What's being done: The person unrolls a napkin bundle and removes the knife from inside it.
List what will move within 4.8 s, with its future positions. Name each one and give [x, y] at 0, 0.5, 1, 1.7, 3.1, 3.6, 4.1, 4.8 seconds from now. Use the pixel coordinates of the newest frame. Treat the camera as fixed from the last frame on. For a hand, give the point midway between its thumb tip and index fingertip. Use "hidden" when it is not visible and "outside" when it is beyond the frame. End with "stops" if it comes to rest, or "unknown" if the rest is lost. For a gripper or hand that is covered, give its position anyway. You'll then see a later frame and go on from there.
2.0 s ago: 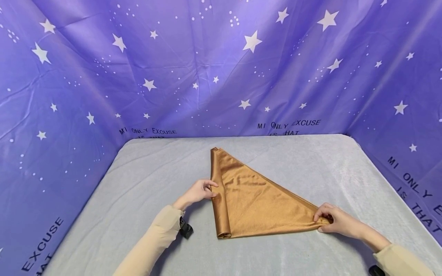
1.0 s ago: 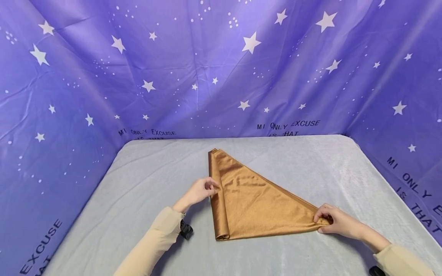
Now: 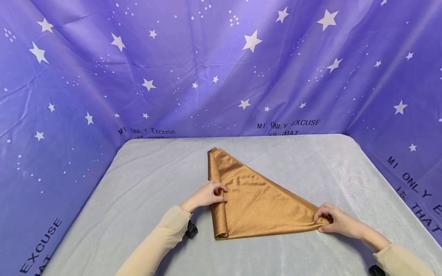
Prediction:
left hand: [230, 196] [228, 197] [226, 196] [223, 195] [207, 195] [203, 196] [202, 197] [209, 194]

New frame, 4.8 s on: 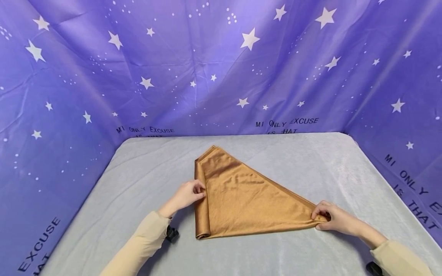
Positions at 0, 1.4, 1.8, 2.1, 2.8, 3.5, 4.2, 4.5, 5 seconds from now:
left hand: [208, 193] [211, 198] [209, 198] [208, 198] [201, 196] [191, 197] [187, 196] [189, 193] [195, 197]

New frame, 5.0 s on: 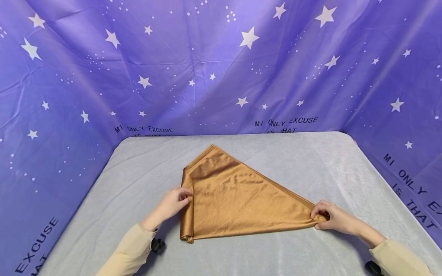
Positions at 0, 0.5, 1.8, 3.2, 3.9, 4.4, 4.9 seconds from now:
left hand: [194, 197] [199, 203] [195, 204] [178, 202] [174, 205] [175, 203] [182, 208]

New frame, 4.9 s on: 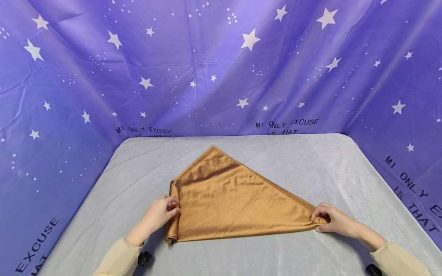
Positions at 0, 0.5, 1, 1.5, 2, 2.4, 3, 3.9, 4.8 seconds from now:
left hand: [182, 208] [185, 213] [184, 214] [182, 213] [180, 212] [174, 212] [164, 213] [157, 210] [169, 218]

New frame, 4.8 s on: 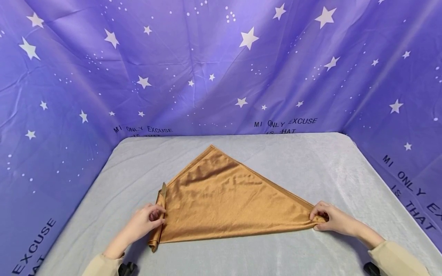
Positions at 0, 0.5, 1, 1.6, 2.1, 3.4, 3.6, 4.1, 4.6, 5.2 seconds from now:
gold knife with dark green handle: [160, 209] [160, 208] [160, 208] [159, 209] [154, 210] [147, 211] stops
left hand: [168, 218] [167, 222] [165, 223] [163, 223] [156, 221] [146, 220] [146, 220] [151, 223] [153, 227] [151, 229]

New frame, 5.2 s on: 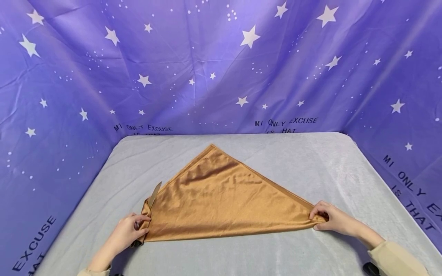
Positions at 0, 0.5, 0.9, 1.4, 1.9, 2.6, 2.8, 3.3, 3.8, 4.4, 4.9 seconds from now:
gold knife with dark green handle: [148, 209] [147, 209] [144, 210] [140, 211] stops
left hand: [151, 227] [147, 226] [141, 225] [133, 225] [129, 227] [129, 232] [132, 236] [134, 238] [134, 237] [125, 230] [116, 231]

